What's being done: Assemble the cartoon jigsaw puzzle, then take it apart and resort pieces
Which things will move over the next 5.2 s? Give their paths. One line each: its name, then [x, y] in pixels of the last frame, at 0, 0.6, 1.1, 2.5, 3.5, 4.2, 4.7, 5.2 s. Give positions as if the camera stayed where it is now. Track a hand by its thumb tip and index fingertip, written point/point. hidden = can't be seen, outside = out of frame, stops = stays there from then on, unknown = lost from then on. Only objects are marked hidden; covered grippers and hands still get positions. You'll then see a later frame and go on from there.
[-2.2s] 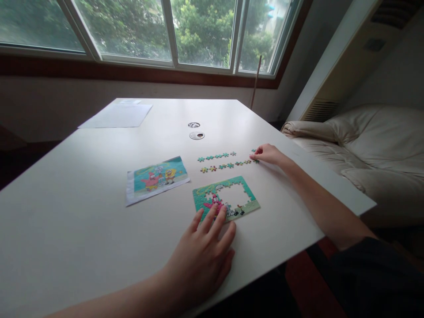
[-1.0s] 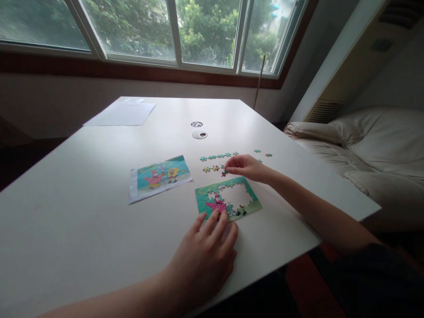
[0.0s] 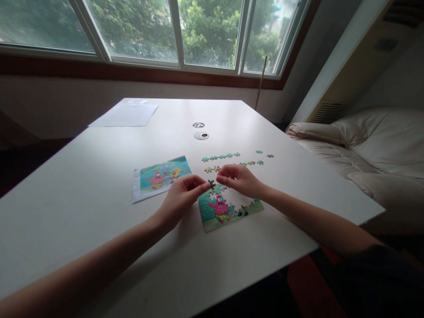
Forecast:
teal and pink jigsaw piece: [212, 184] [210, 181] [213, 188] [210, 185] [214, 196] stops
left hand: [213, 185]/[209, 191] [212, 186]/[208, 193] [209, 192]/[209, 184] [206, 185]/[204, 190] [203, 199]/[211, 199] stops
right hand: [216, 182]/[219, 183] [216, 185]/[217, 185] [219, 187]/[219, 187] [218, 187]/[218, 185] [218, 197]/[221, 195] [218, 193]/[220, 191] [232, 189]/[226, 183] [273, 157]/[272, 154]

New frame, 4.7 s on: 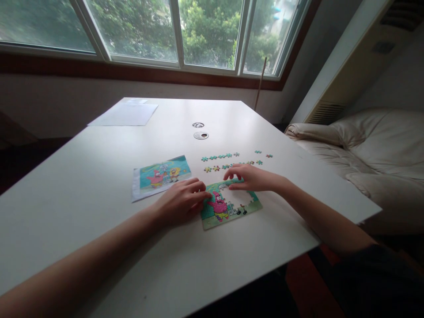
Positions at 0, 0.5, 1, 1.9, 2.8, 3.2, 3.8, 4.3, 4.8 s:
pink and green jigsaw piece: [269, 155] [269, 155] [268, 156] [241, 167] [223, 197] [223, 198] hidden hidden hidden
left hand: [203, 199]/[212, 199] [203, 198]/[212, 198] [206, 211]/[222, 207] [204, 211]/[220, 208] [204, 211]/[220, 209] [207, 214]/[223, 210] [220, 226]/[231, 215] stops
right hand: [231, 188]/[225, 182] [272, 157]/[271, 154] [269, 158]/[270, 156] [243, 167]/[241, 164] [224, 198]/[221, 196] [233, 180]/[232, 178] [240, 182]/[238, 181] [242, 158]/[240, 156] [238, 157]/[237, 154]

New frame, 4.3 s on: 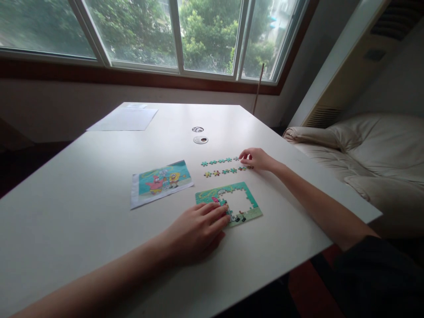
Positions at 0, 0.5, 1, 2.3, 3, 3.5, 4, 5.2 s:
teal and pale gray jigsaw piece: [237, 158] [236, 158] [232, 182] [224, 194] stops
teal jigsaw piece: [258, 156] [258, 156] [258, 156] [258, 156] [258, 156] [258, 156] [259, 157] [228, 193]
left hand: [222, 234]/[232, 222] [222, 234]/[231, 221] [222, 233]/[232, 222] [218, 214]/[221, 201] stops
right hand: [242, 162]/[240, 161] [237, 162]/[237, 159] [233, 183]/[231, 180] [227, 194]/[228, 195] [244, 163]/[243, 163] [260, 157]/[259, 155] [259, 159]/[259, 157] [229, 190]/[224, 191]

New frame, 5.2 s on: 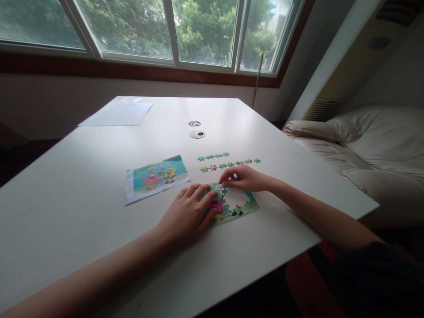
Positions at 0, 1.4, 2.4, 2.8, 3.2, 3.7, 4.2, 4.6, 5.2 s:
left hand: [217, 208]/[219, 195] [216, 208]/[219, 196] [218, 217]/[226, 205] stops
right hand: [226, 184]/[221, 185] [227, 196]/[225, 189] [251, 199]/[239, 180] [251, 181]/[244, 171] [267, 158]/[264, 156] [254, 161]/[249, 159] [264, 158]/[260, 157] [261, 161]/[256, 159] [264, 157]/[260, 157]

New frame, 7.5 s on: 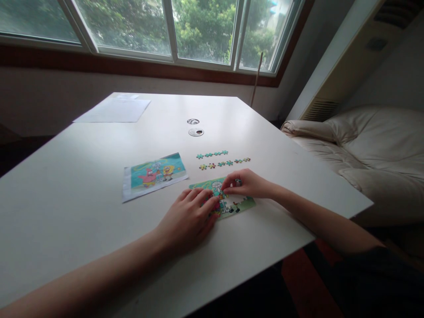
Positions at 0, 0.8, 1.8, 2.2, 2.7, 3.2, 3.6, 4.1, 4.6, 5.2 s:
right hand: [226, 194]/[223, 192] [229, 184]/[229, 183] [248, 193]/[237, 176] [248, 193]/[237, 176] [247, 193]/[237, 176] [256, 164]/[254, 161] [252, 161]/[247, 158] [248, 163]/[245, 161] [252, 166]/[250, 165] [250, 171]/[247, 167]

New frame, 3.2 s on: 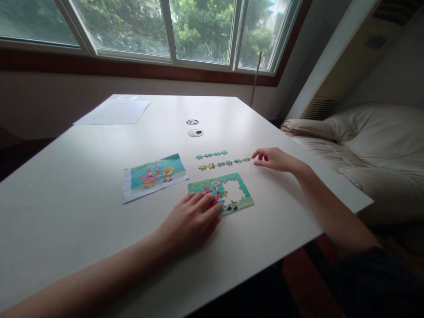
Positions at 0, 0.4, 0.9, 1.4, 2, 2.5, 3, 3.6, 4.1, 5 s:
yellow patterned jigsaw piece: [246, 160] [246, 160] [246, 160] [248, 164] [248, 166] [229, 189] stops
left hand: [215, 217]/[222, 210] [215, 217]/[223, 210] [216, 217]/[222, 209] [216, 217]/[222, 210] [216, 214]/[221, 202] stops
right hand: [255, 164]/[253, 161] [252, 161]/[246, 158] [247, 162]/[245, 161] [252, 166]/[250, 165] [249, 171]/[246, 167] [228, 190]/[227, 187] [227, 190]/[227, 188] [231, 194]/[230, 187] [230, 196]/[226, 190] [231, 196]/[226, 190]

